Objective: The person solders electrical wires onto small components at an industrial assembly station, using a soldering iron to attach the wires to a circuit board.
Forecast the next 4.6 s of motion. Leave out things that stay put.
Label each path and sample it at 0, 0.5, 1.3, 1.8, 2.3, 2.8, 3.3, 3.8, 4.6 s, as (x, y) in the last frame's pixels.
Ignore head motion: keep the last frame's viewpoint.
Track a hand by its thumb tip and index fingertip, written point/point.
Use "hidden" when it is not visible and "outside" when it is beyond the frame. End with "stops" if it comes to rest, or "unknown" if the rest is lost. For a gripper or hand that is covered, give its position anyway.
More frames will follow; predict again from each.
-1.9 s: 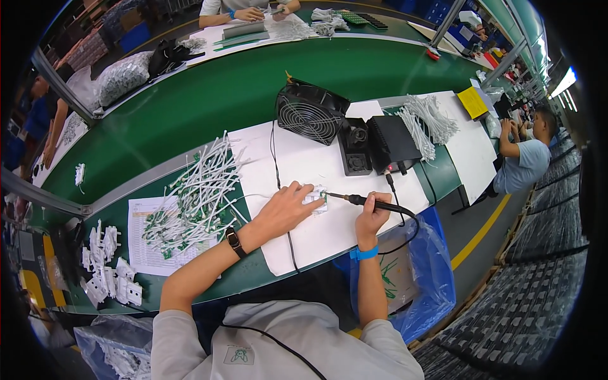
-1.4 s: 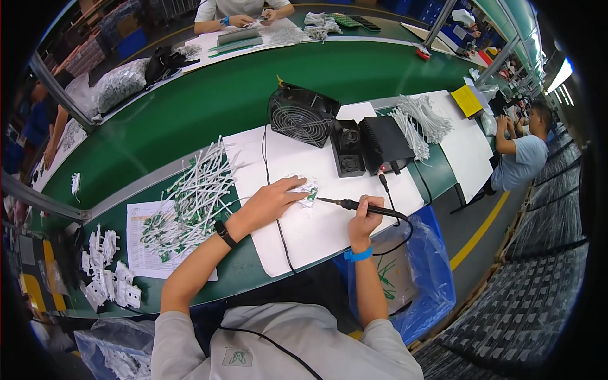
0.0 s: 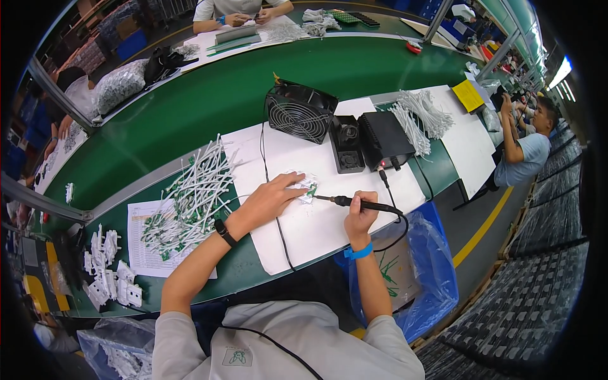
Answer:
black soldering iron: (355, 202) (371, 193) (344, 190) (341, 195) (339, 196) (337, 195) (336, 195) (350, 197) (346, 197)
left hand: (295, 198)/(306, 190) (298, 203)/(308, 178) (306, 219)/(305, 197) (308, 220)/(305, 198) (306, 219)/(302, 203) stops
right hand: (353, 195)/(356, 197) (369, 189)/(370, 185) (348, 184)/(349, 185) (336, 186)/(339, 189) (335, 187)/(339, 190) (333, 187)/(338, 189) (335, 187)/(338, 190) (354, 188)/(355, 191) (346, 187)/(349, 191)

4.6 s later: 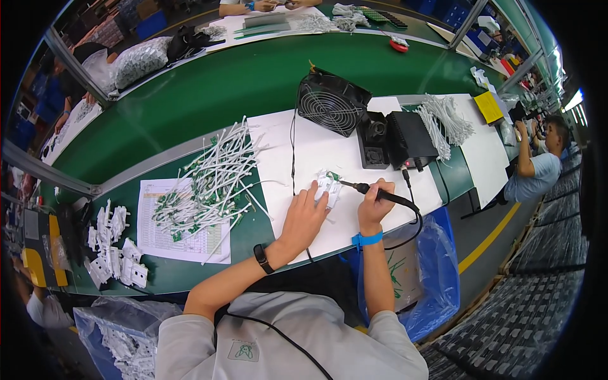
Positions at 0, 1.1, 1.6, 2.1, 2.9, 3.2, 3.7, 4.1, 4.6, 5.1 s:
black soldering iron: (373, 191) (408, 148) (387, 130) (385, 132) (392, 133) stops
white plastic housing with wired board: (328, 186) (330, 185) (329, 185) (328, 187) (169, 106) (147, 123) (72, 174) stops
white plastic housing: (119, 219) (119, 219) (119, 219) (119, 219) (119, 219) (119, 219) (119, 219) (120, 215) (121, 202) (135, 204)
white wire with small green circuit board: hidden hidden hidden hidden hidden hidden hidden (215, 115) (230, 107) (170, 195)
left hand: (324, 210)/(324, 193) (335, 207)/(328, 192) (335, 205)/(329, 192) (334, 204)/(330, 189) (210, 107)/(198, 102) (187, 118)/(169, 107) (122, 210)/(112, 199) (130, 228)/(118, 207) (135, 213)/(117, 186) (121, 175)/(162, 178)
right hand: (371, 182)/(373, 186) (411, 144)/(411, 145) (382, 126)/(387, 126) (384, 132)/(385, 129) (327, 189)/(331, 182) (224, 178)/(224, 168) (223, 140)/(227, 132) (217, 105)/(222, 106) (233, 89)/(228, 91) (167, 185)/(169, 184)

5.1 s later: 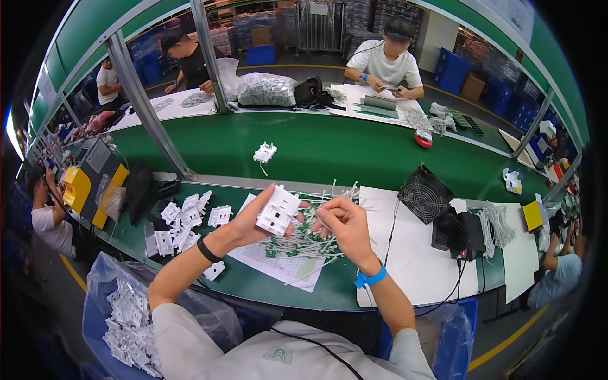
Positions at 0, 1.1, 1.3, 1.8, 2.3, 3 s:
white plastic housing: (278, 211) (336, 216) (339, 220) (344, 226) (350, 259) (406, 246)
white wire with small green circuit board: (318, 218) (346, 254) (348, 255) (341, 245) (364, 264) (408, 244)
left hand: (272, 182)/(305, 203) (333, 213)/(327, 192) (336, 217)/(330, 196) (343, 225)/(335, 204) (361, 251)/(360, 247) (408, 245)/(406, 236)
right hand: (321, 210)/(321, 210) (357, 228)/(352, 232) (360, 230)/(355, 233) (360, 229)/(353, 231) (365, 249)/(365, 247) (385, 260)/(389, 258)

